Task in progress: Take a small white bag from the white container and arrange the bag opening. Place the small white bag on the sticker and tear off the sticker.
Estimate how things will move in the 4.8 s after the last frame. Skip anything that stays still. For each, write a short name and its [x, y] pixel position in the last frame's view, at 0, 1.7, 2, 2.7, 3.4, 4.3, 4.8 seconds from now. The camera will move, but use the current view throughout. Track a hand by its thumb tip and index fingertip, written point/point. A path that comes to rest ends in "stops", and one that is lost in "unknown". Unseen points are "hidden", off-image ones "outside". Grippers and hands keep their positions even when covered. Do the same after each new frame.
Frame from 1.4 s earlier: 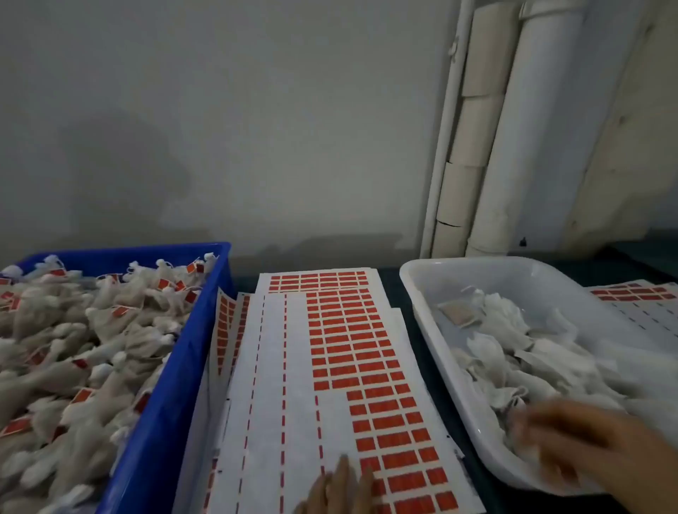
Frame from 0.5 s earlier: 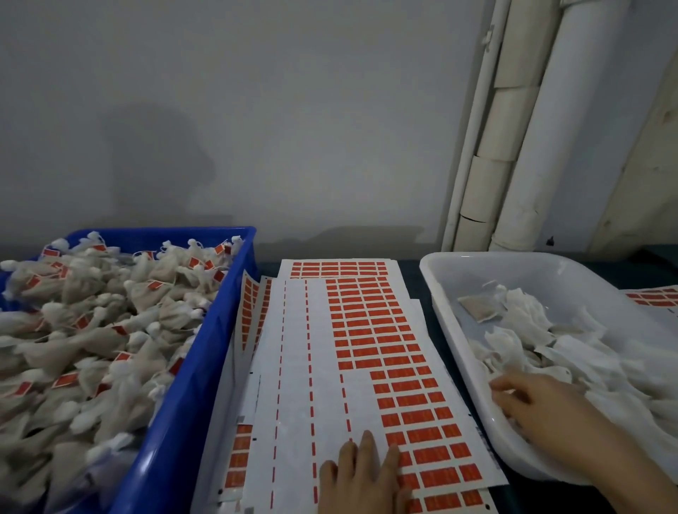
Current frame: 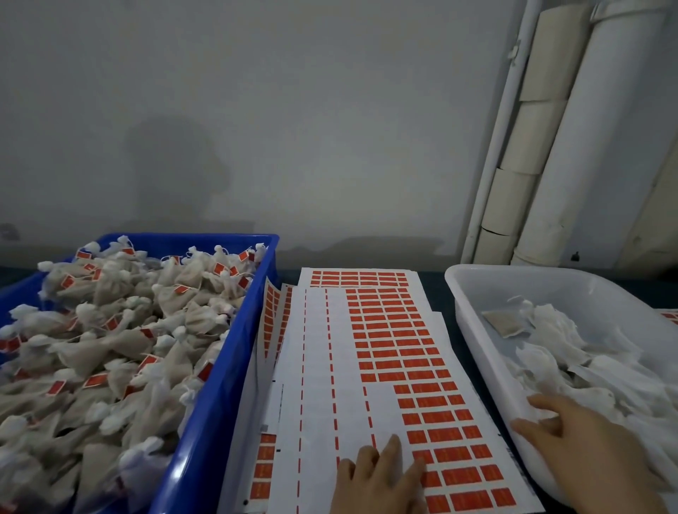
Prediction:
small white drawstring bag: hidden [341, 391] [342, 383] [356, 378] [353, 375] [339, 380] [346, 382]
left hand: outside/[427, 444] [352, 359]/[350, 372] unknown

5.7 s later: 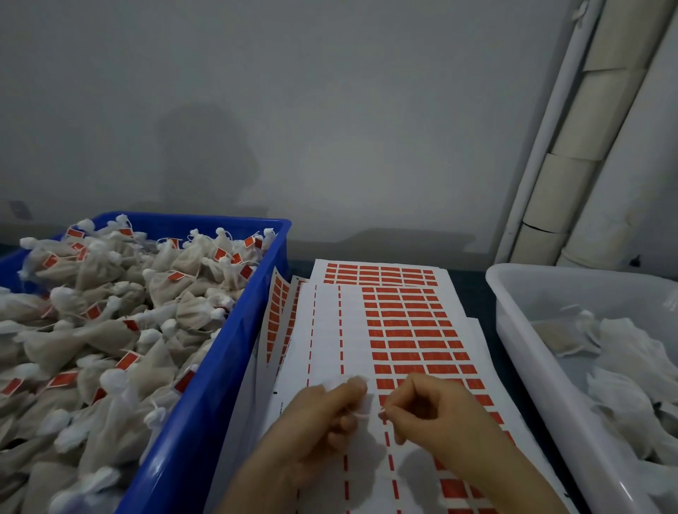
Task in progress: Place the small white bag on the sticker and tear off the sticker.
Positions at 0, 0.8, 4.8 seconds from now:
small white drawstring bag: [339, 408] [361, 398] [380, 419]
left hand: [368, 380]/[368, 397] [343, 375]/[343, 387] [382, 381]/[385, 384]
right hand: [382, 410]/[385, 413] [363, 407]/[367, 401] [342, 338]/[336, 345]

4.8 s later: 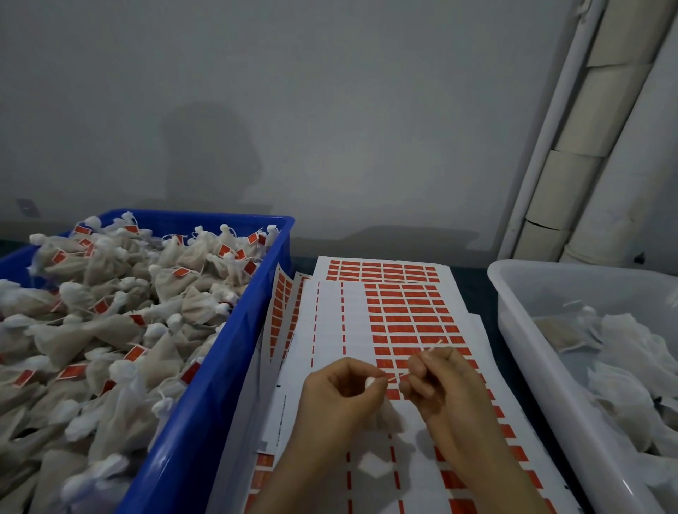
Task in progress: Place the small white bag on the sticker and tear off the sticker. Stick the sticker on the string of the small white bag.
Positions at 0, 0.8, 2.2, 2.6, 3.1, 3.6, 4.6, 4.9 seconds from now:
small white drawstring bag: [381, 411] [374, 466] [367, 454] [366, 457] [366, 461] [364, 460] [367, 456] [369, 456]
red sticker: hidden hidden hidden [389, 399] [400, 399] [412, 398] [410, 375] [403, 376]
left hand: [384, 374]/[386, 377] [385, 379]/[391, 390] [362, 371]/[364, 391] [360, 374]/[362, 391] [361, 377]/[362, 394] [368, 375]/[372, 380] [377, 361]/[388, 358] [379, 363]/[390, 359]
right hand: [345, 332]/[338, 339] [387, 365]/[385, 366] [378, 403]/[382, 379] [379, 401]/[378, 379] [380, 405]/[382, 388] [414, 384]/[416, 388] [421, 375]/[414, 372] [411, 376]/[407, 372]

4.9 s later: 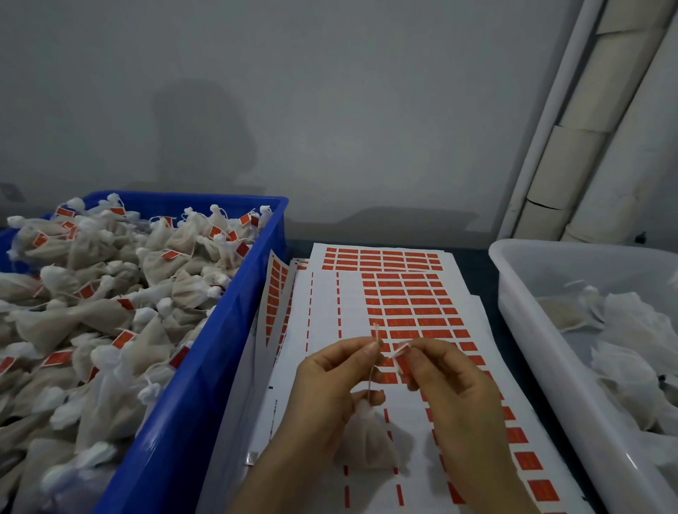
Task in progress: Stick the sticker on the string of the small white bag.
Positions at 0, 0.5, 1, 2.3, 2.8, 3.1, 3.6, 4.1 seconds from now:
small white drawstring bag: [368, 440] [370, 440] [372, 443] [371, 422] [366, 421] [363, 425] stops
red sticker: [403, 358] [385, 357] [385, 361] [382, 342] [387, 346] [385, 345] [389, 348] [383, 354]
left hand: [377, 346]/[389, 341] [382, 349]/[393, 346] [385, 353]/[400, 353] [388, 365]/[390, 351] [380, 355]/[385, 342] [376, 347]/[382, 337] [374, 347]/[382, 339] [376, 349]/[383, 349]
right hand: [412, 359]/[407, 354] [399, 358]/[407, 326] [395, 358]/[401, 330] [396, 348]/[396, 358] [394, 353]/[390, 345] [382, 360]/[390, 346] [392, 358]/[403, 340] [390, 358]/[390, 354]

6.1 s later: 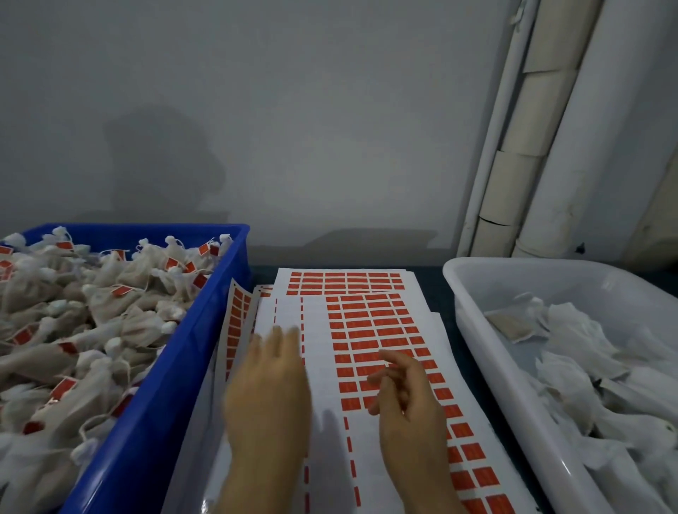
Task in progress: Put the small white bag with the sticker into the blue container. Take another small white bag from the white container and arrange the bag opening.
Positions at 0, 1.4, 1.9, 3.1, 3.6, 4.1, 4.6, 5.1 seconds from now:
small white drawstring bag: hidden hidden [488, 312] [345, 386] [339, 401] [339, 401] [343, 414] [336, 402]
left hand: [304, 370]/[296, 324] [354, 410]/[343, 381] [348, 404]/[341, 380] [333, 360]/[337, 362] [362, 375]/[359, 371] [363, 387]/[355, 385] [368, 392]/[365, 403] [360, 387]/[348, 370]
right hand: [371, 369]/[368, 360] [591, 369]/[605, 365] [496, 295]/[503, 260] [374, 355]/[380, 359] [357, 370]/[357, 379] [394, 358]/[388, 361] [393, 356]/[378, 368] [370, 362]/[367, 355]

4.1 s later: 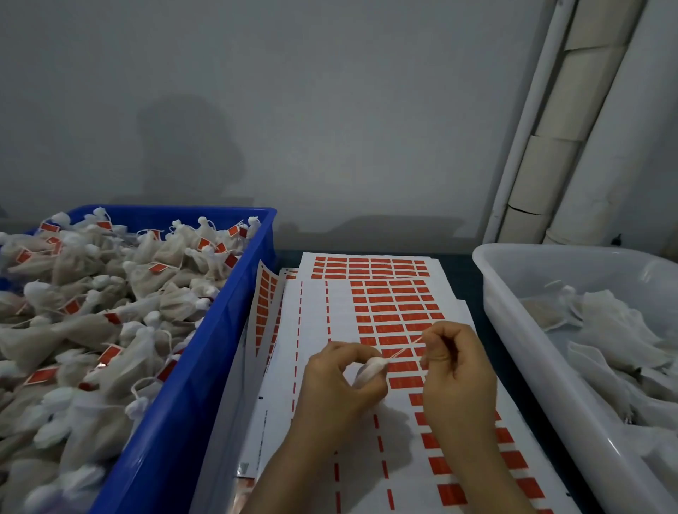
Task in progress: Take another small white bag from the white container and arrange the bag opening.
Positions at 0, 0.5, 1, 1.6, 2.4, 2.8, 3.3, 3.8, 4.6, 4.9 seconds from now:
small white drawstring bag: [370, 376] [374, 389] [367, 377] [369, 372] [356, 372] [359, 375] [362, 377] [366, 368] [358, 363] [353, 390]
left hand: [392, 365]/[385, 362] [398, 371]/[394, 380] [389, 365]/[379, 348] [362, 353]/[370, 381] [361, 354]/[350, 357] [366, 348]/[360, 344] [364, 354]/[373, 349] [352, 347]/[357, 356] [365, 339]/[375, 335] [356, 344]/[368, 344]
right hand: [427, 336]/[421, 339] [427, 333]/[411, 345] [402, 340]/[399, 333] [369, 369]/[370, 360] [357, 391]/[357, 380] [375, 355]/[370, 367] [364, 374]/[367, 368] [366, 386]/[373, 380] [350, 383]/[354, 368] [366, 368]/[364, 359]

